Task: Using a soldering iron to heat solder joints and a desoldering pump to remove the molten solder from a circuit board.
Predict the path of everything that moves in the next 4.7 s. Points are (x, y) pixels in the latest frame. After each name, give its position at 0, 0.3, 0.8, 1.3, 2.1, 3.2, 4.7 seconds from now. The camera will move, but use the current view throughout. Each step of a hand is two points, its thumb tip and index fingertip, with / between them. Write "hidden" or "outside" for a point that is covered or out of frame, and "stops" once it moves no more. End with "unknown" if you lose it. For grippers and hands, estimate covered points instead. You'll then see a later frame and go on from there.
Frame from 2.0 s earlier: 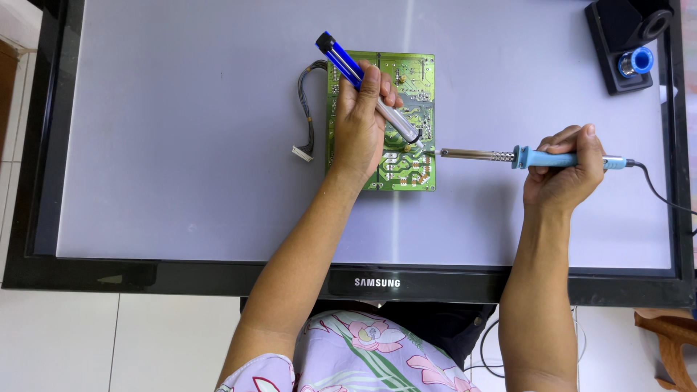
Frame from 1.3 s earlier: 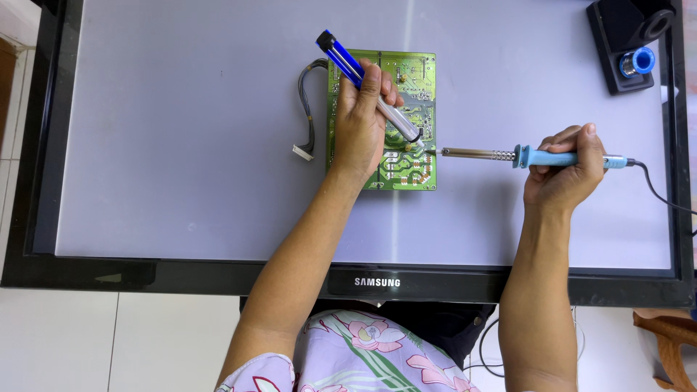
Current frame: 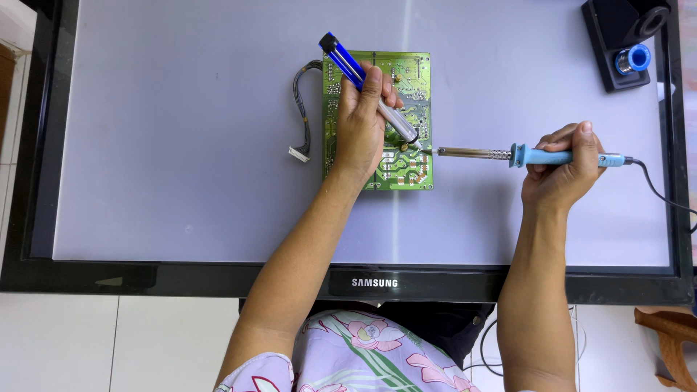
blue and silver desoldering pump: (372, 95) (372, 95) (372, 95) (374, 94) (374, 94) (338, 92) (377, 85)
light blue soldering iron: (525, 156) (525, 155) (525, 156) (526, 157) (525, 156) (539, 159) (526, 157)
left hand: (374, 72)/(376, 73) (373, 72)/(375, 73) (374, 72)/(376, 73) (375, 73)/(377, 73) (375, 71)/(377, 73) (301, 57)/(331, 90) (378, 65)/(388, 76)
right hand: (583, 125)/(552, 154) (583, 124)/(552, 154) (584, 125)/(552, 155) (586, 125)/(554, 155) (586, 125)/(553, 155) (608, 131)/(571, 156) (580, 125)/(555, 153)

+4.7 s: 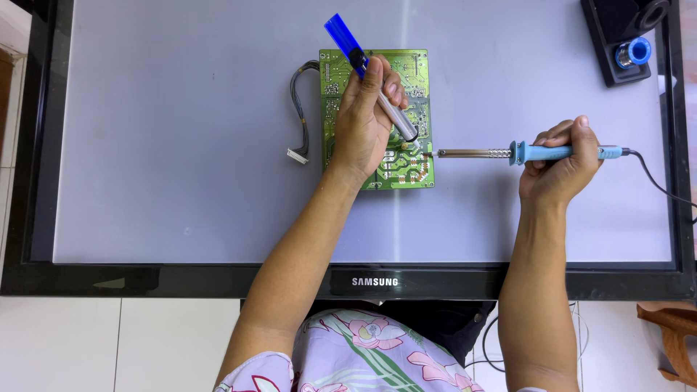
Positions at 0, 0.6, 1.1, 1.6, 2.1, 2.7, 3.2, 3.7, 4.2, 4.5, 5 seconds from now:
right hand: (579, 121)/(554, 149) (578, 121)/(554, 149) (579, 121)/(555, 148) (580, 122)/(555, 148) (581, 122)/(555, 149) (581, 122)/(556, 148) (584, 122)/(559, 148) (594, 126)/(558, 153) (583, 126)/(558, 150) stops

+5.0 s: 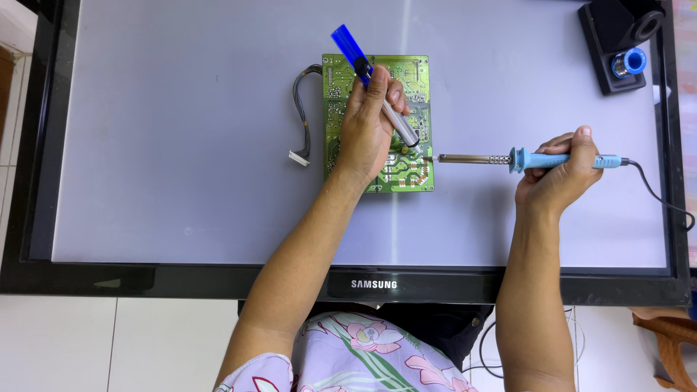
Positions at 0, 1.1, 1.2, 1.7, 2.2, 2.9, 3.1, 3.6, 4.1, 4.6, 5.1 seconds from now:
blue and silver desoldering pump: (378, 90) (376, 91) (376, 90) (379, 92) (378, 91) (379, 92) (383, 95) (354, 86) (284, 52) (284, 50) (260, 63)
light blue soldering iron: (525, 160) (524, 160) (524, 159) (522, 159) (523, 160) (524, 160) (546, 159) (536, 154) (514, 129) (495, 126) (501, 124)
left hand: (379, 71)/(386, 85) (377, 71)/(385, 85) (377, 72)/(386, 86) (380, 73)/(387, 88) (379, 73)/(385, 86) (380, 73)/(386, 86) (388, 78)/(391, 88) (313, 54)/(355, 89) (275, 35)/(283, 47) (289, 42)/(284, 26) (218, 25)/(270, 55)
right hand: (584, 133)/(557, 157) (582, 131)/(557, 155) (582, 132)/(557, 156) (577, 131)/(559, 156) (577, 131)/(558, 157) (582, 132)/(556, 159) (615, 141)/(582, 163) (606, 135)/(571, 152) (583, 109)/(549, 131) (556, 101)/(526, 126) (564, 104)/(534, 125)

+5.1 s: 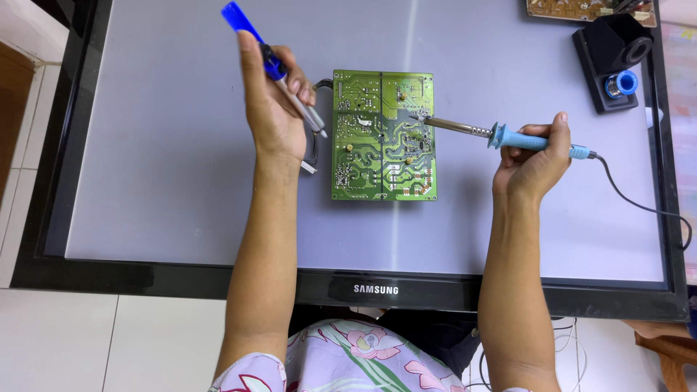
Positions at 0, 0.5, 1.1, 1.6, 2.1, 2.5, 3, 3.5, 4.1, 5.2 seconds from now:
blue and silver desoldering pump: (278, 74) (286, 67) (303, 78) (292, 71) (288, 64) (266, 69) (271, 87) (271, 87) (274, 87) (277, 88)
light blue soldering iron: (503, 136) (509, 139) (513, 138) (514, 138) (466, 136) (455, 128) (440, 140) stops
left hand: (241, 39)/(286, 67) (291, 35)/(288, 42) (262, 35)/(307, 85) (277, 37)/(295, 56) (281, 40)/(284, 24) (256, 49)/(266, 34) (257, 66)/(273, 76) (257, 68)/(273, 76) (261, 69)/(276, 77) (267, 71)/(280, 78)
right hand: (563, 119)/(534, 138) (570, 119)/(542, 138) (573, 120)/(545, 137) (576, 120)/(547, 138) (520, 111)/(491, 132) (500, 112)/(477, 127) (481, 116)/(458, 137) (486, 116)/(462, 137) stops

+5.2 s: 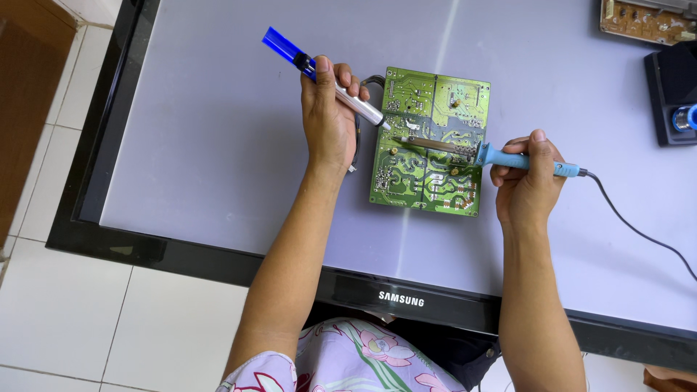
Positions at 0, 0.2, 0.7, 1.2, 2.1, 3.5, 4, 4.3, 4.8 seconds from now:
left hand: (321, 64)/(332, 72) (322, 64)/(332, 70) (320, 62)/(329, 71) (316, 62)/(327, 71) (318, 63)/(328, 73) (322, 64)/(331, 73) (323, 64)/(333, 73) (324, 65)/(335, 72) (336, 66)/(346, 74)

